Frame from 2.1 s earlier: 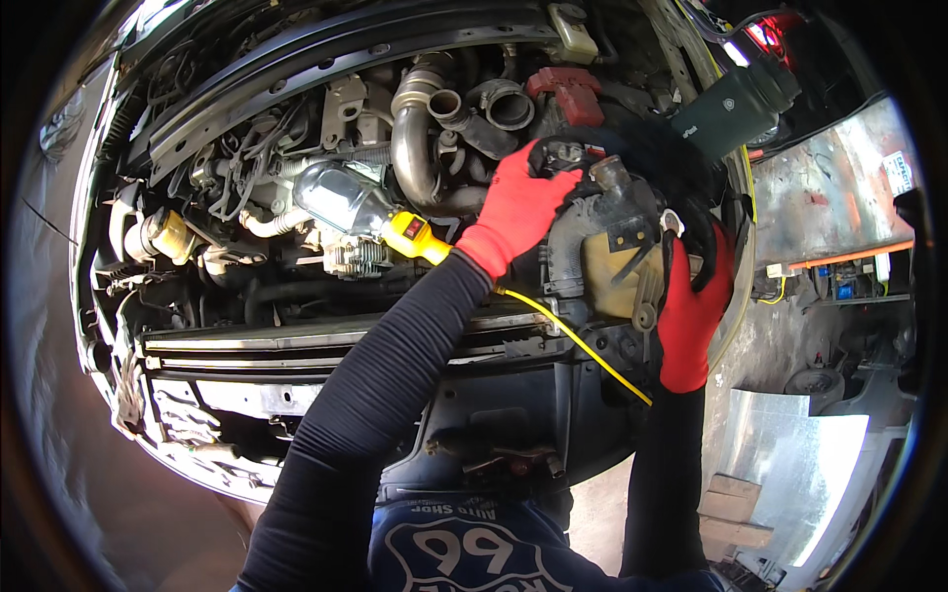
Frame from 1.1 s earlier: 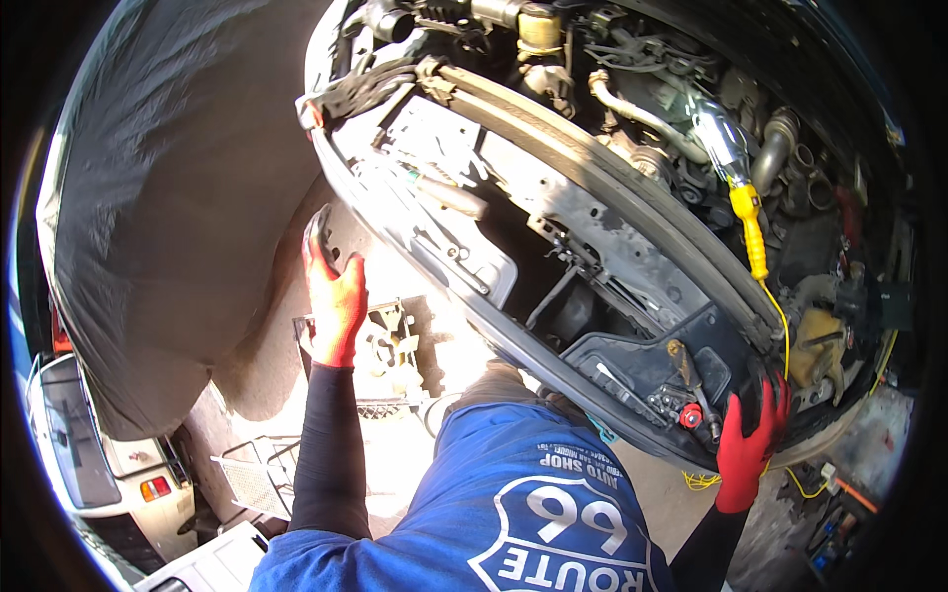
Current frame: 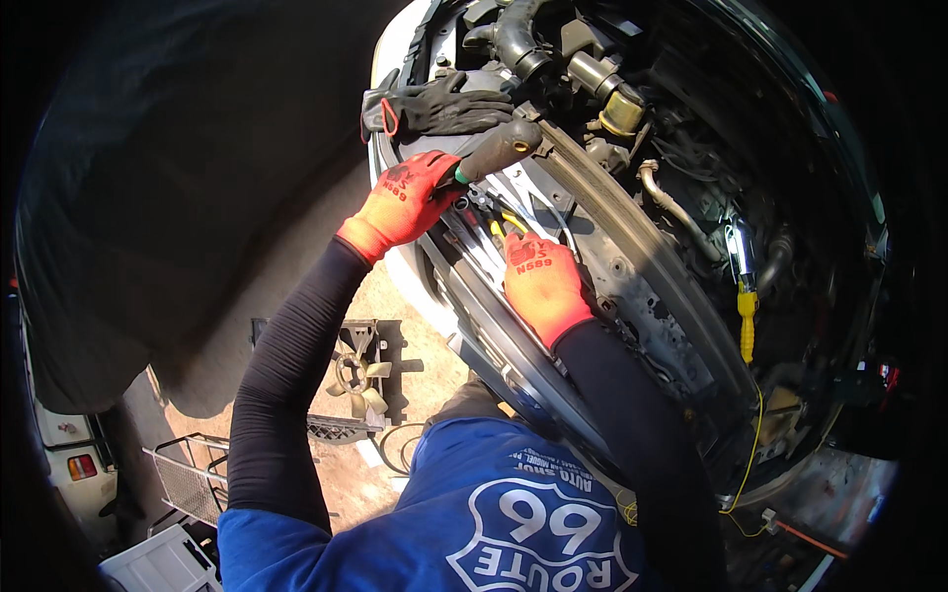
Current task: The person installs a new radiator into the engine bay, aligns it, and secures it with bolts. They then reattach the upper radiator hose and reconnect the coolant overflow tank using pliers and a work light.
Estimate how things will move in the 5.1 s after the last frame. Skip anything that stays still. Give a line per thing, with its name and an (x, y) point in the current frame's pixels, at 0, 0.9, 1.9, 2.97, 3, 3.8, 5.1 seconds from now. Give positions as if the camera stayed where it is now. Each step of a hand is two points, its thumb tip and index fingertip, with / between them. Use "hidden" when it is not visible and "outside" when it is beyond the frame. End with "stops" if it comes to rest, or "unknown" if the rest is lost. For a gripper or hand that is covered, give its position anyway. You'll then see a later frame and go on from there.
yellow-handled long-nose pliers: (501, 218) (713, 406) (848, 408) (840, 363) (840, 363) (846, 356) (854, 364)
hand tool with gray and green grip: (493, 154) (553, 264) (664, 301) (664, 301) (664, 301) (664, 301) hidden
left hand: (455, 194)/(461, 169) (551, 251)/(569, 226) (791, 353)/(794, 343) (797, 368)/(803, 355) (797, 369)/(803, 356) (799, 370)/(806, 358) (805, 358)/(804, 341)
right hand: (515, 259)/(519, 251) (712, 454)/(718, 431) (855, 403)/(878, 426) (851, 365)/(869, 379) (850, 365)/(869, 379) (883, 365)/(873, 355) (891, 379)/(885, 359)

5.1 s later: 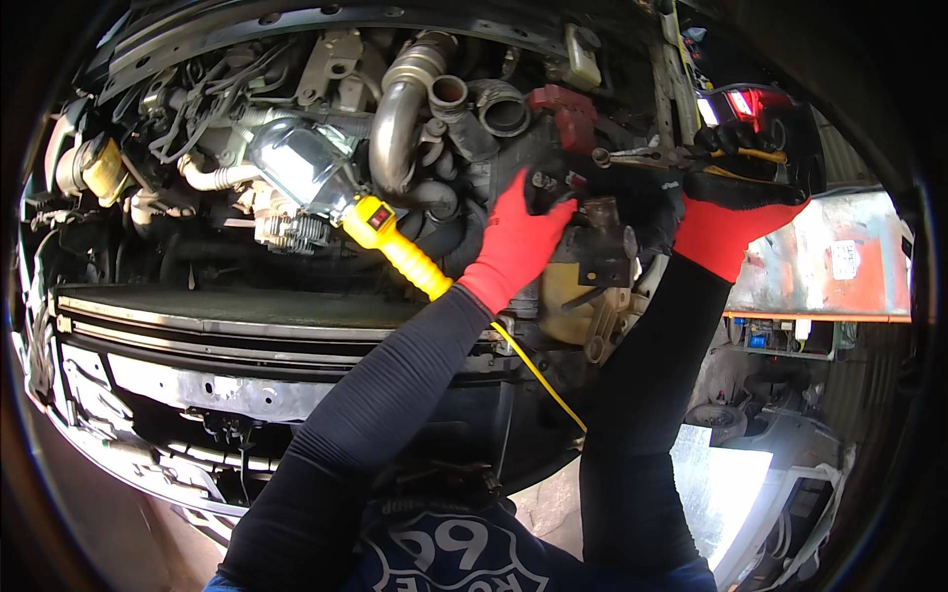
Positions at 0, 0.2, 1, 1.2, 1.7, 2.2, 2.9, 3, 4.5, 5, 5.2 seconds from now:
yellow-handled long-nose pliers: (684, 160) (716, 203) (707, 215) (702, 211) (711, 246) (713, 311) (701, 265) (658, 209) (480, 151) (469, 152) (468, 143)
small black hose with metal pipe and clamp: (554, 182) (582, 164) (638, 185) (633, 182) (655, 197) (594, 190) (508, 185) (499, 192) (513, 203) (508, 200) (503, 197)
left hand: (566, 201)/(549, 173) (568, 177)/(565, 139) (628, 189)/(635, 189) (620, 194)/(630, 189) (649, 186)/(649, 169) (634, 154)/(611, 110) (486, 175)/(506, 177) (481, 183)/(501, 182) (531, 205)/(536, 198) (525, 201)/(531, 191) (515, 199)/(531, 193)
right hand: (796, 160)/(758, 125) (802, 203)/(783, 179) (781, 248)/(767, 214) (776, 252)/(761, 206) (759, 303)/(762, 249) (772, 349)/(767, 307) (805, 306)/(784, 241) (771, 246)/(740, 186) (474, 109)/(475, 83) (463, 108)/(468, 100) (467, 112)/(461, 98)

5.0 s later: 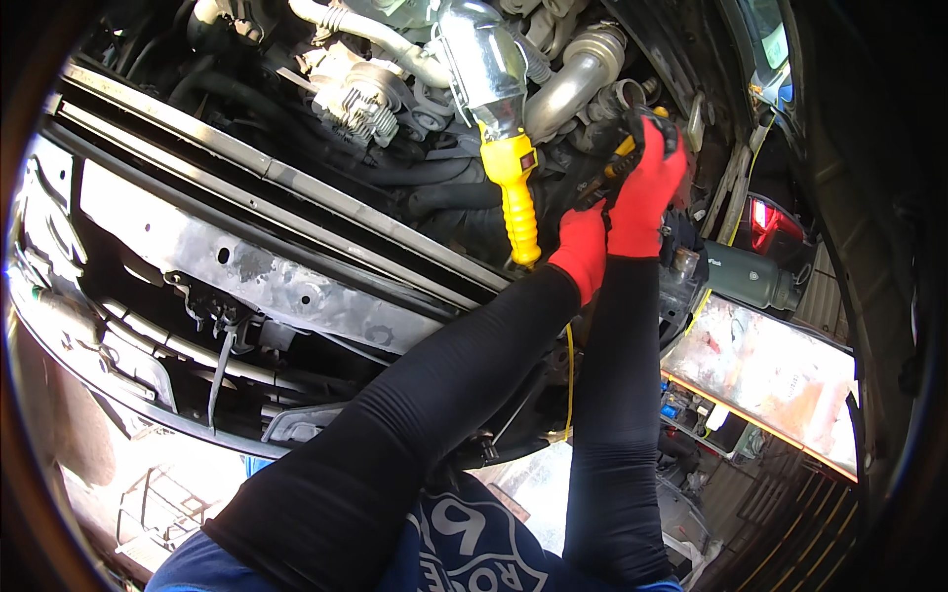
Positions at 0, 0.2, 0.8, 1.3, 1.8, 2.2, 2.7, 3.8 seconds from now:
yellow-handled long-nose pliers: (619, 154) (633, 150) (630, 158) (619, 144) (624, 160) (624, 168) (697, 204) (650, 251)
small black hose with metal pipe and clamp: (588, 200) (590, 196) (590, 198) (589, 195) (592, 197) (593, 199) (612, 203) (656, 213)
left hand: (599, 207)/(605, 202) (595, 202)/(610, 205) (600, 195)/(611, 200) (606, 207)/(609, 195) (614, 209)/(609, 195) (616, 235)/(612, 198) (615, 215)/(624, 210) (622, 214)/(629, 219)
right hand: (643, 120)/(645, 115) (652, 129)/(649, 114) (665, 127)/(658, 126) (639, 135)/(640, 103) (657, 132)/(649, 119) (670, 141)/(666, 124) (755, 198)/(747, 187) (629, 274)/(667, 243)

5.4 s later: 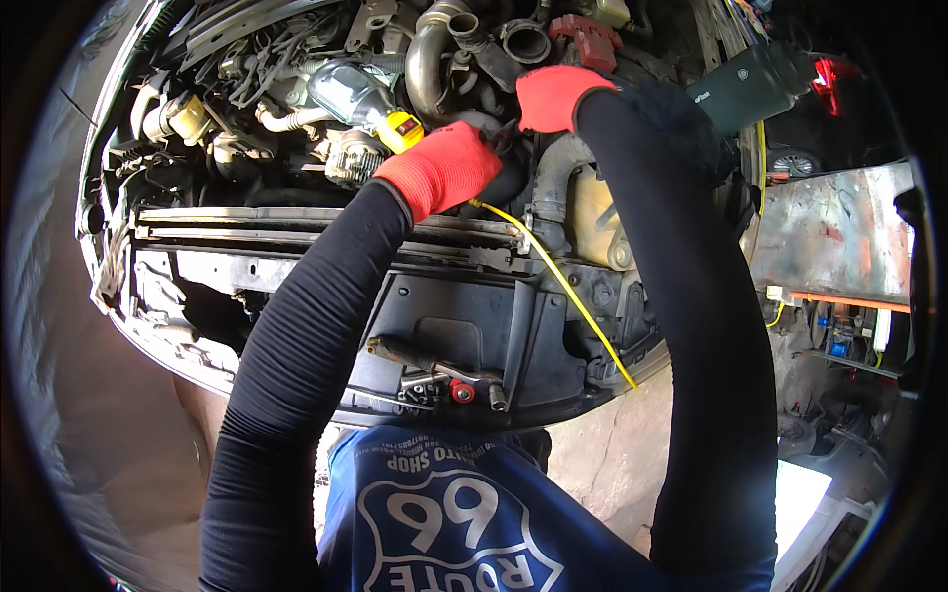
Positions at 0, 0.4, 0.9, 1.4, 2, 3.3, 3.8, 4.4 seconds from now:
yellow-handled long-nose pliers: (486, 145) (480, 148) (475, 132) (435, 80) (427, 68) (252, 191) (235, 157) (236, 156)
small black hose with metal pipe and clamp: (518, 129) (517, 132) (518, 103) (520, 114) (517, 118) (581, 89) (624, 100) (593, 92)
left hand: (468, 153)/(469, 143) (479, 154)/(474, 129) (484, 154)/(469, 136) (463, 124)/(447, 102) (448, 101)/(426, 81) (266, 201)/(246, 189) (247, 170)/(227, 158) (256, 171)/(228, 162)
right hand: (520, 119)/(536, 102) (521, 116)/(537, 101) (527, 109)/(544, 93) (531, 117)/(546, 98) (527, 117)/(541, 96) (588, 117)/(586, 76) (669, 115)/(644, 100) (601, 87)/(602, 87)

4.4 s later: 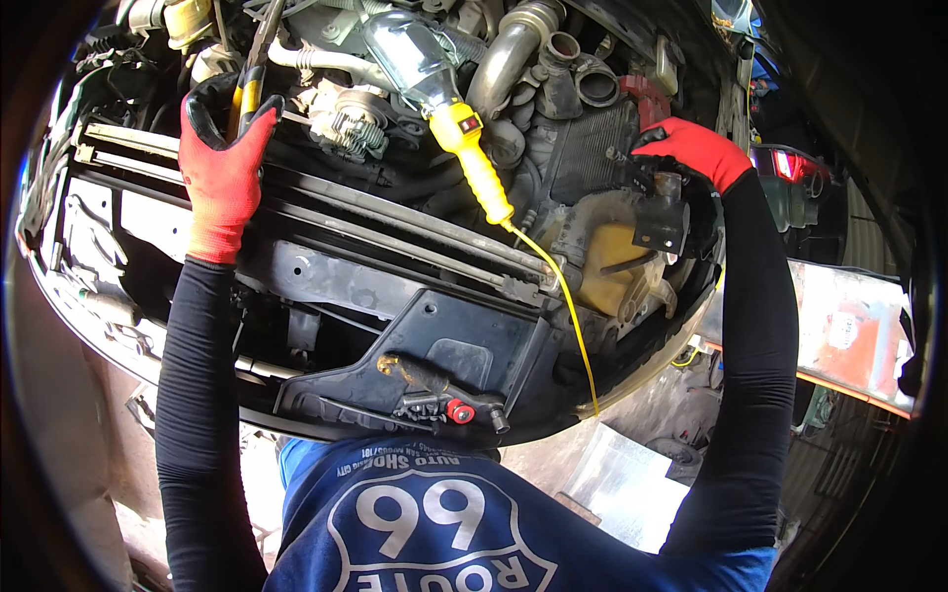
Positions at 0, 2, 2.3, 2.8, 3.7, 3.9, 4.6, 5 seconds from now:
yellow-handled long-nose pliers: (252, 80) (490, 72) (472, 124) (494, 108) (492, 113) stops
small black hose with metal pipe and clamp: (634, 154) (544, 159) (537, 166) (537, 156) stops
left hand: (272, 109)/(237, 84) (500, 123)/(483, 77) (442, 127)/(466, 106) (467, 94)/(478, 77) (469, 116)/(481, 94) (467, 103)/(483, 85) (458, 114)/(474, 97) (459, 97)/(487, 86)
right hand: (647, 155)/(641, 151) (568, 138)/(571, 125) (557, 166)/(555, 130) (557, 153)/(555, 130) (559, 159)/(558, 135) (561, 157)/(556, 130) (556, 141)/(553, 126) (559, 144)/(556, 127)

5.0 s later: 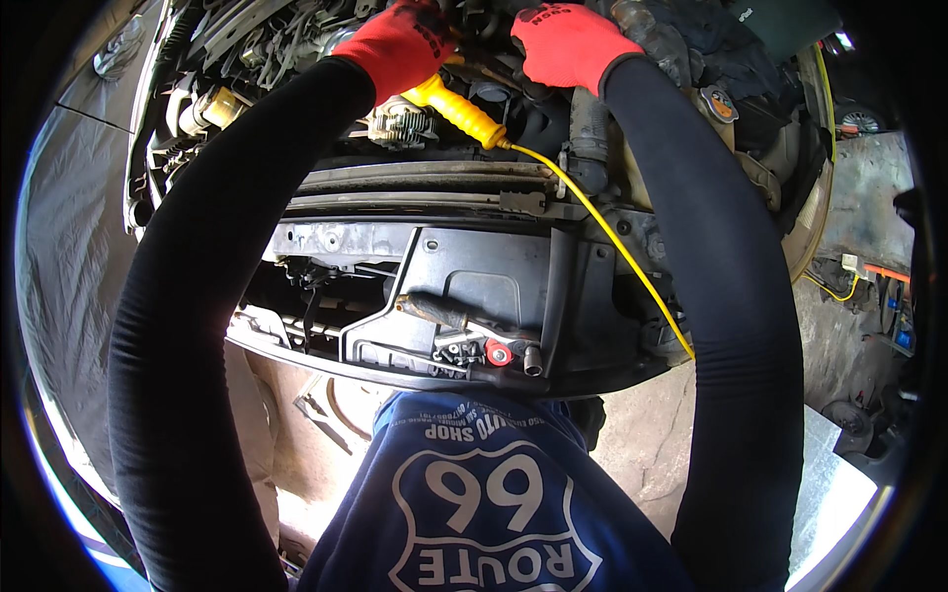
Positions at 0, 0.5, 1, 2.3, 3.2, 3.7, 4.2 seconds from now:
yellow-handled long-nose pliers: (452, 58) (451, 58) (456, 59) (456, 57) (461, 63) (456, 62) (285, 156)
left hand: (419, 61)/(438, 40) (413, 62)/(434, 39) (420, 59)/(432, 44) (419, 58)/(441, 41) (420, 68)/(450, 47) (430, 64)/(443, 48) (285, 192)/(282, 163)

